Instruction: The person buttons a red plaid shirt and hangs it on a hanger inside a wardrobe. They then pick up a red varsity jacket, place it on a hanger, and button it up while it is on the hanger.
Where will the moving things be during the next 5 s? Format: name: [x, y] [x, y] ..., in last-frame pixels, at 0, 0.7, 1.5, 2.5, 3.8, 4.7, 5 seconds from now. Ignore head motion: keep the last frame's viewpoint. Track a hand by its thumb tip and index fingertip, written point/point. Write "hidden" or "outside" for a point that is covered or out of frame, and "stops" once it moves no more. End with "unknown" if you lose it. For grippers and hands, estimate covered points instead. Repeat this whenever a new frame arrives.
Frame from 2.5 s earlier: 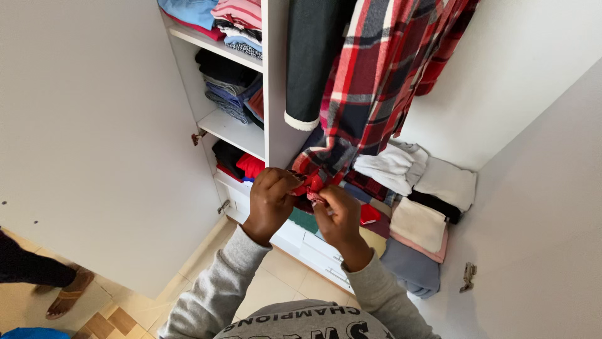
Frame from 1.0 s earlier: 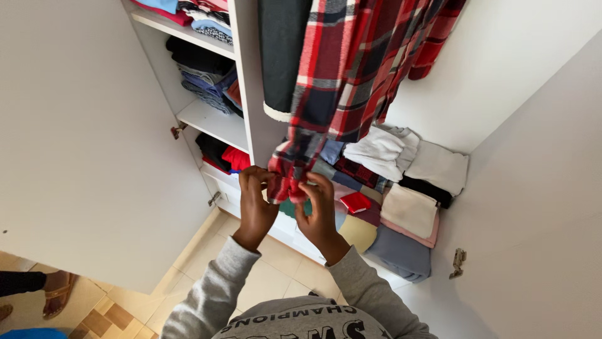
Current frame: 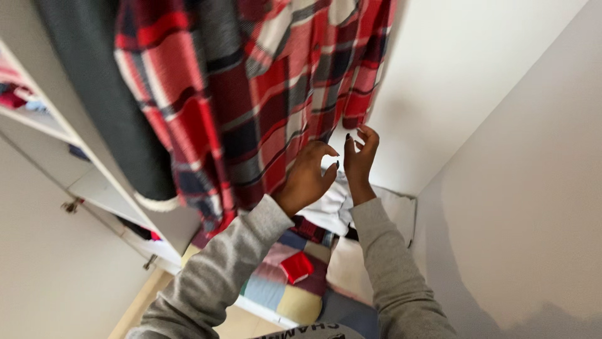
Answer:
red plaid shirt: [259, 89] [235, 69] [233, 67] [248, 77] [256, 69] [268, 65] [267, 70]
left hand: [333, 168]/[332, 154] [347, 157]/[335, 136] [327, 171]/[315, 133] [333, 159]/[326, 157] [329, 154]/[330, 151] [328, 169]/[333, 163] [329, 171]/[332, 165]
right hand: [350, 138]/[362, 127] [355, 123]/[362, 123] [322, 163]/[344, 139] [342, 167]/[345, 161] [352, 171]/[342, 159] [345, 165]/[348, 156] [343, 168]/[351, 162]

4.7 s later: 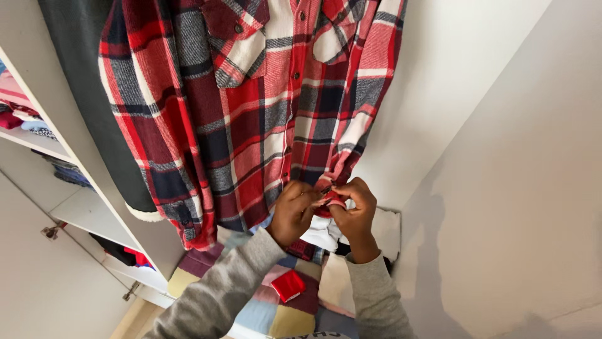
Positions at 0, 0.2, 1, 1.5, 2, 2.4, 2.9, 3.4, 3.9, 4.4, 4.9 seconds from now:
red plaid shirt: [256, 104] [255, 109] [242, 108] [243, 111] [240, 118] [234, 119] [241, 115] [230, 118] [232, 117] [240, 109] [302, 93]
left hand: [317, 201]/[321, 196] [318, 203]/[320, 198] [320, 202]/[315, 196] [329, 185]/[323, 187] [328, 178]/[331, 177] [329, 179]/[329, 177] [324, 179]/[319, 183] [319, 177]/[324, 181] [320, 185]/[319, 177] [307, 219]/[306, 206] [223, 206]/[184, 202]
right hand: [334, 197]/[337, 188] [332, 200]/[340, 194] [335, 199]/[336, 192] [338, 195]/[336, 198] [334, 202]/[335, 192] [330, 191]/[339, 186] [327, 194]/[327, 189] [325, 189]/[332, 185] [340, 184]/[337, 179] [377, 178]/[399, 175] [284, 190]/[292, 177]

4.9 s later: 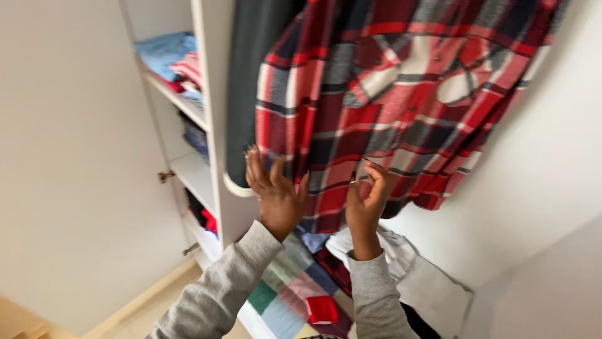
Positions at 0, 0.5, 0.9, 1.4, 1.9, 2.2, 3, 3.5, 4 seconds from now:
left hand: [304, 173]/[280, 158] [145, 234]/[142, 219] outside outside outside unknown
right hand: [355, 178]/[366, 168] [97, 240]/[98, 226] outside outside outside unknown

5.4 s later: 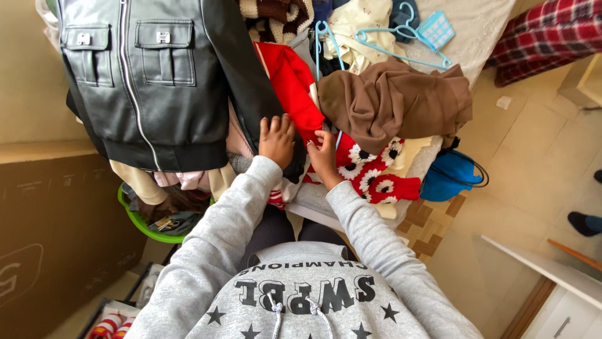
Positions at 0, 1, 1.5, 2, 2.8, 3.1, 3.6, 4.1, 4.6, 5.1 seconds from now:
black leather jacket with bundled clothes on hangers: [150, 80] [154, 76] [174, 115] [174, 129] [38, 39] [125, 50] [137, 60] stops
red varsity jacket: [292, 89] [292, 89] [292, 89] [292, 89] [292, 89] [292, 89] [279, 110] [294, 127] [300, 125] [278, 144]
left hand: [293, 143]/[291, 123] [212, 136]/[210, 118] [166, 80]/[150, 62] [210, 103]/[184, 92] outside [191, 63]/[160, 12] [241, 117]/[242, 111] [285, 147]/[256, 129] [307, 155]/[294, 147] [243, 157]/[234, 152]
right hand: [310, 142]/[317, 132] [237, 56]/[250, 46] [249, 161]/[251, 139] [230, 135]/[234, 120] [91, 77]/[90, 64] [185, 70]/[189, 68] [288, 125]/[315, 109] [324, 141]/[328, 133] [304, 173]/[312, 158] [311, 137]/[308, 103]

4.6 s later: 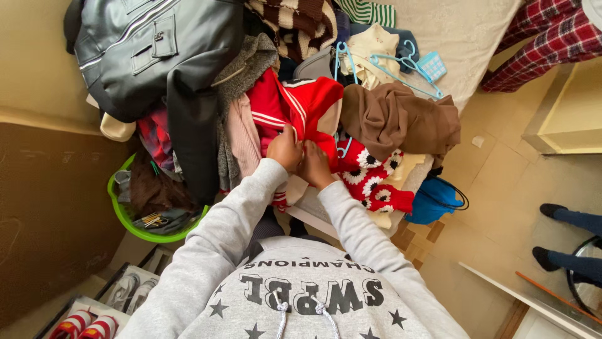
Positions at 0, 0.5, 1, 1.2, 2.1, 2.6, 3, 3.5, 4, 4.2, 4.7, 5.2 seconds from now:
red varsity jacket: [296, 113] [277, 120] [382, 115] [407, 149] [284, 122] [287, 112] [289, 115] [296, 121] [286, 117] stops
light blue plastic hanger: [344, 73] [344, 73] [344, 73] [344, 73] [344, 73] [342, 53] [339, 61] [401, 34] [468, 76] [431, 111] [355, 108] [328, 112]
brown garment: [400, 120] [400, 120] [400, 120] [400, 120] [400, 120] [400, 120] [400, 120] [400, 120] [400, 120] [400, 120] [407, 126] [416, 141]
left hand: [299, 142]/[289, 134] [241, 133]/[232, 128] [296, 131]/[273, 90] [335, 162]/[339, 104] [258, 137]/[233, 120] [313, 100]/[313, 84] [314, 97]/[318, 76] [311, 91]/[313, 75] [368, 115]/[377, 79] [375, 153]/[389, 125] [339, 141]/[344, 140] [328, 139]/[332, 141]
right hand: [295, 160]/[304, 146] [309, 114]/[310, 83] [440, 136]/[445, 123] [465, 161]/[473, 143] [323, 143]/[332, 127] [343, 91]/[347, 84] [341, 86]/[344, 85] [414, 39]/[412, 38] [457, 61]/[446, 54] [418, 91]/[417, 84] [352, 170]/[378, 140] [430, 167]/[426, 163]

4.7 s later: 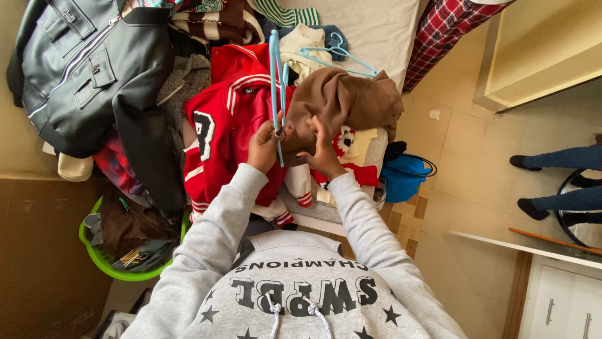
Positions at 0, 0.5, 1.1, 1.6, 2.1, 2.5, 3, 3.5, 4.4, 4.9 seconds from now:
red varsity jacket: [237, 127] [237, 127] [237, 127] [246, 137] [230, 141] [215, 133] [208, 134] [212, 138] [219, 132] [210, 116]
light blue plastic hanger: [277, 96] [250, 105] [265, 126] [279, 101] [265, 98] [217, 133] [202, 128] [195, 128] [160, 102] [105, 61]
brown garment: [343, 105] [351, 116] [305, 111] stops
left hand: [280, 132]/[283, 130] [264, 131]/[269, 132] [263, 146]/[268, 144] [219, 145]/[206, 125] [169, 100]/[173, 98] [146, 105]/[144, 102] [175, 161]/[175, 156] [147, 137]/[141, 130] [134, 115]/[116, 114] [108, 98]/[91, 95]
right hand: [296, 154]/[313, 121] [368, 134]/[365, 132] [303, 139]/[297, 138] [311, 137]/[311, 135] [292, 132]/[287, 136] [250, 133]/[257, 135] [212, 128]/[216, 130] [211, 137]/[211, 133] [276, 82]/[286, 85] [181, 158]/[195, 154]

